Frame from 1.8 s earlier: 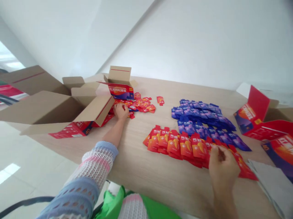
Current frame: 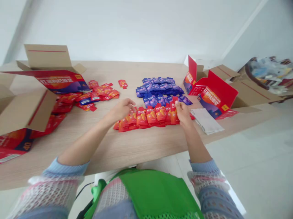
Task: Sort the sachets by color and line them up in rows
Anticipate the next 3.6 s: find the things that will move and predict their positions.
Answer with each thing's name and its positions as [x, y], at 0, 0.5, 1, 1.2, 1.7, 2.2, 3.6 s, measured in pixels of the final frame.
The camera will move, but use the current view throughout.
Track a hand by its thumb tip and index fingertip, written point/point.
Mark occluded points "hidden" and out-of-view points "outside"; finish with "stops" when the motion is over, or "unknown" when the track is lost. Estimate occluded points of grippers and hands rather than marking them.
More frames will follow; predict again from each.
red-orange sachet: [174, 105] [170, 111] [169, 114] [169, 114] hidden hidden hidden
left hand: [132, 108]/[135, 106] [109, 109]/[112, 106] [88, 104]/[88, 101] [78, 102]/[75, 100] [91, 104]/[84, 99] [82, 101]/[72, 99] unknown
right hand: [177, 99]/[175, 106] [171, 103]/[172, 106] [169, 104]/[172, 106] [165, 102]/[168, 106] [151, 106]/[155, 107] [145, 111]/[147, 112] [161, 100]/[159, 106]

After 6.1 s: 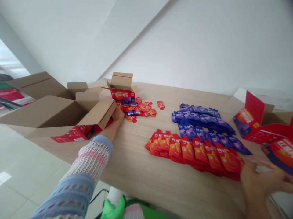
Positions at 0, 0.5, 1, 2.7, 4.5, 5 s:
red-orange sachet: hidden [123, 110] [147, 120] hidden hidden hidden
left hand: [122, 112]/[118, 107] [126, 116]/[122, 110] [146, 124]/[140, 113] [140, 119]/[142, 117] [125, 113]/[116, 110] [124, 116]/[118, 113]

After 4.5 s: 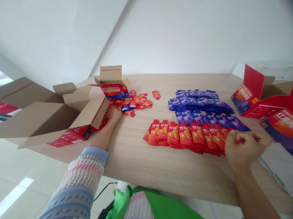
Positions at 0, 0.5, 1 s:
red-orange sachet: hidden [116, 109] [153, 120]
left hand: [120, 109]/[110, 107] [118, 112]/[112, 110] [151, 120]/[147, 117]
right hand: [232, 134]/[238, 140] [232, 134]/[238, 140] [236, 133]/[233, 136]

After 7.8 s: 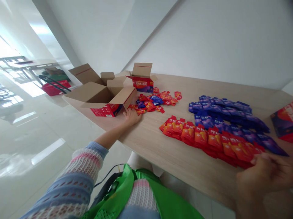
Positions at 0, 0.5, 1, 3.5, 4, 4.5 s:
red-orange sachet: [133, 109] [138, 114] [177, 122] [258, 149] stops
red-orange sachet: hidden hidden hidden [148, 104] [151, 100] [155, 94]
left hand: [142, 113]/[134, 110] [137, 114]/[132, 115] [171, 126]/[168, 123] [149, 102]/[142, 97] unknown
right hand: [258, 154]/[262, 157] [238, 147]/[242, 148] [203, 140]/[202, 138] unknown

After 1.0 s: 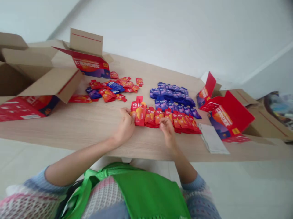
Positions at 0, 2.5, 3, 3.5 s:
red-orange sachet: [139, 112] [192, 122] stops
red-orange sachet: hidden [105, 95] [107, 90] [110, 82]
left hand: [133, 117]/[130, 115] [106, 93]/[94, 86] unknown

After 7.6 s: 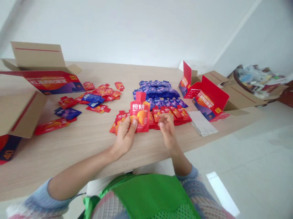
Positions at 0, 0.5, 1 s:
red-orange sachet: [140, 113] [155, 120] [182, 114]
left hand: [137, 120]/[136, 126] [147, 127]/[149, 128] unknown
right hand: [162, 123]/[160, 117] [163, 121]/[160, 124] [173, 110]/[172, 116]

